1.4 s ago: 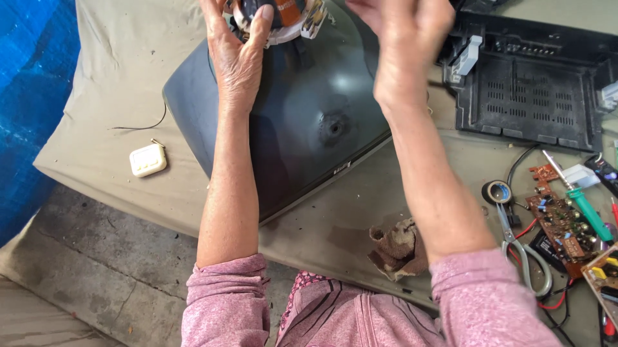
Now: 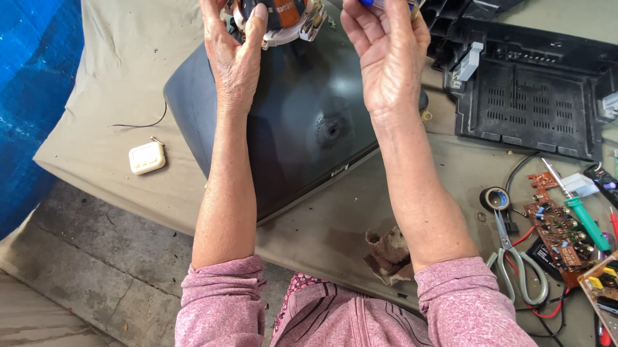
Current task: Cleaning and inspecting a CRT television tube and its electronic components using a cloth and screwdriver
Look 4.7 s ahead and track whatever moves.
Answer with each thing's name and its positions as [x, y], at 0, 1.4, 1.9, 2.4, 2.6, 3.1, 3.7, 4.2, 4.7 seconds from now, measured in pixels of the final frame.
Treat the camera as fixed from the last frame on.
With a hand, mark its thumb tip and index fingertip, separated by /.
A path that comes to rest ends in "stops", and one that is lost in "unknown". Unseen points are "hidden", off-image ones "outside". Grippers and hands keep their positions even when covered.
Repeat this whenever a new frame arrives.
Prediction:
blue screwdriver: [386, 4] [362, 10] [338, 13] [314, 16] [304, 17] [381, 9] hidden hidden hidden
copper coil deflection yoke: [275, 16] [272, 22] [271, 22] [269, 25] [266, 24] [270, 25] [274, 23] [276, 16] [276, 17]
right hand: outside outside/[368, 10] unknown

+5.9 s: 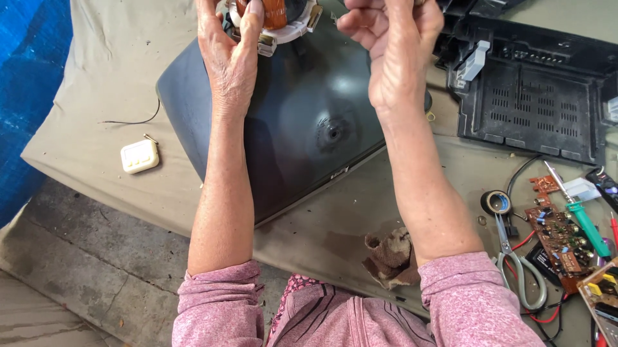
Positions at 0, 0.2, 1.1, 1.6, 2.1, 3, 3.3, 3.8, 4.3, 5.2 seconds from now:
blue screwdriver: hidden outside outside outside [385, 41] [374, 97] [409, 149] [389, 198] [370, 211] [370, 211]
copper coil deflection yoke: [271, 19] [272, 16] [269, 16] [270, 13] [269, 10] [267, 6] [272, 16] [275, 26] [277, 34] [260, 10]
left hand: [254, 2]/outside [255, 2]/outside [262, 7]/outside [268, 10]/outside [267, 9]/outside [281, 9]/outside [279, 21]/[238, 10] unknown
right hand: outside outside outside/[378, 13] outside outside [409, 97]/[384, 94] [426, 171]/[421, 154] [390, 217]/[389, 203] [381, 218]/[383, 203] [349, 107]/[344, 87]

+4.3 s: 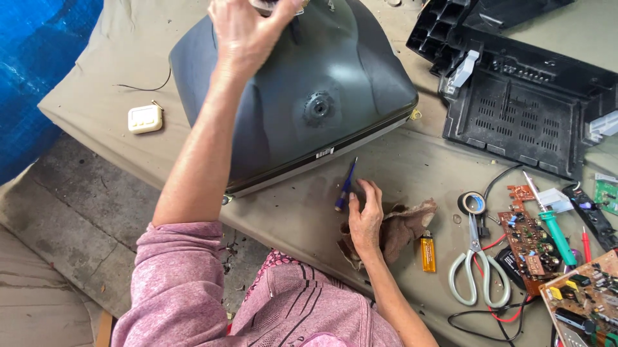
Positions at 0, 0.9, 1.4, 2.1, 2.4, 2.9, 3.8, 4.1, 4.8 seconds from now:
copper coil deflection yoke: [273, 5] outside outside outside outside outside hidden hidden hidden
left hand: outside/[267, 7] [305, 234]/[315, 246] unknown
right hand: [355, 196]/[358, 181] [323, 68]/[320, 50] [270, 10]/outside [268, 31]/[273, 4] [302, 5]/outside [305, 6]/outside [310, 199]/[304, 189] [310, 237]/[309, 228] [337, 167]/[336, 158]

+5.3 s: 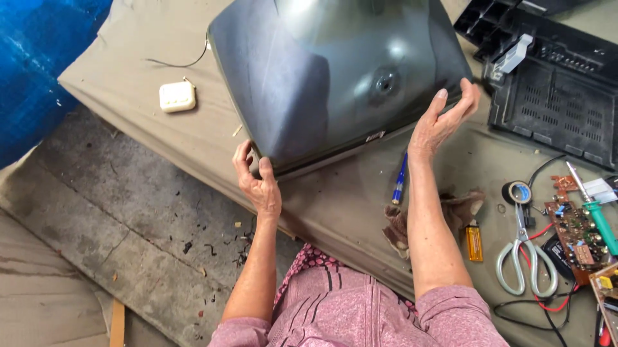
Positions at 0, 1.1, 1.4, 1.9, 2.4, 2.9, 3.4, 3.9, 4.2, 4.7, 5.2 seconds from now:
grey glass CRT tube: [333, 67] [333, 73] [328, 75] [323, 66] [326, 62] [326, 64] [321, 50] [317, 52] [316, 40] [324, 24] [333, 19]
left hand: [264, 156]/[248, 141] outside outside outside/[239, 1] [194, 46]/[191, 37] [224, 83]/[218, 75] [235, 100]/[224, 91] [242, 106]/[223, 99] [296, 145]/[291, 99] [319, 132]/[327, 98] [341, 119]/[347, 86]
right hand: [445, 95]/[462, 82] [436, 97]/[455, 89] [432, 90]/[455, 80] [430, 78]/[451, 73] [421, 77]/[440, 70] [418, 78]/[441, 66] [425, 50]/[442, 38] [422, 61]/[433, 56] [400, 84]/[409, 83] [409, 60]/[417, 56] [417, 60]/[424, 49]

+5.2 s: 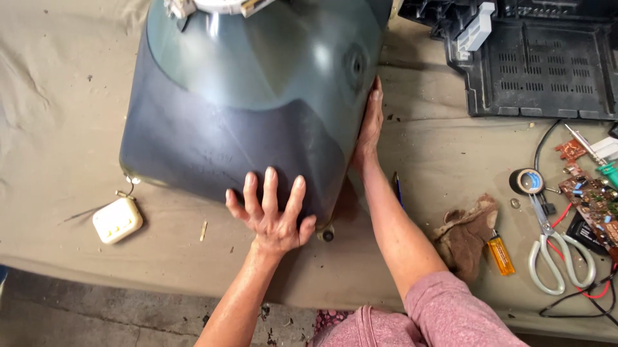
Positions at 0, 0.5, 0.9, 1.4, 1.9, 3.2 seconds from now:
grey glass CRT tube: [256, 87] [255, 104] [260, 140] [256, 95] [256, 94] [267, 129]
left hand: [314, 222]/[306, 179] [320, 226]/[310, 180] [183, 205]/[153, 188] [111, 142]/[139, 152] [118, 142]/[142, 156] [134, 328]/[147, 314]
right hand: [375, 99]/[377, 75] [381, 86]/[379, 72] [376, 175]/[390, 146] [314, 202]/[344, 159] [329, 187]/[350, 146] [373, 175]/[380, 141]

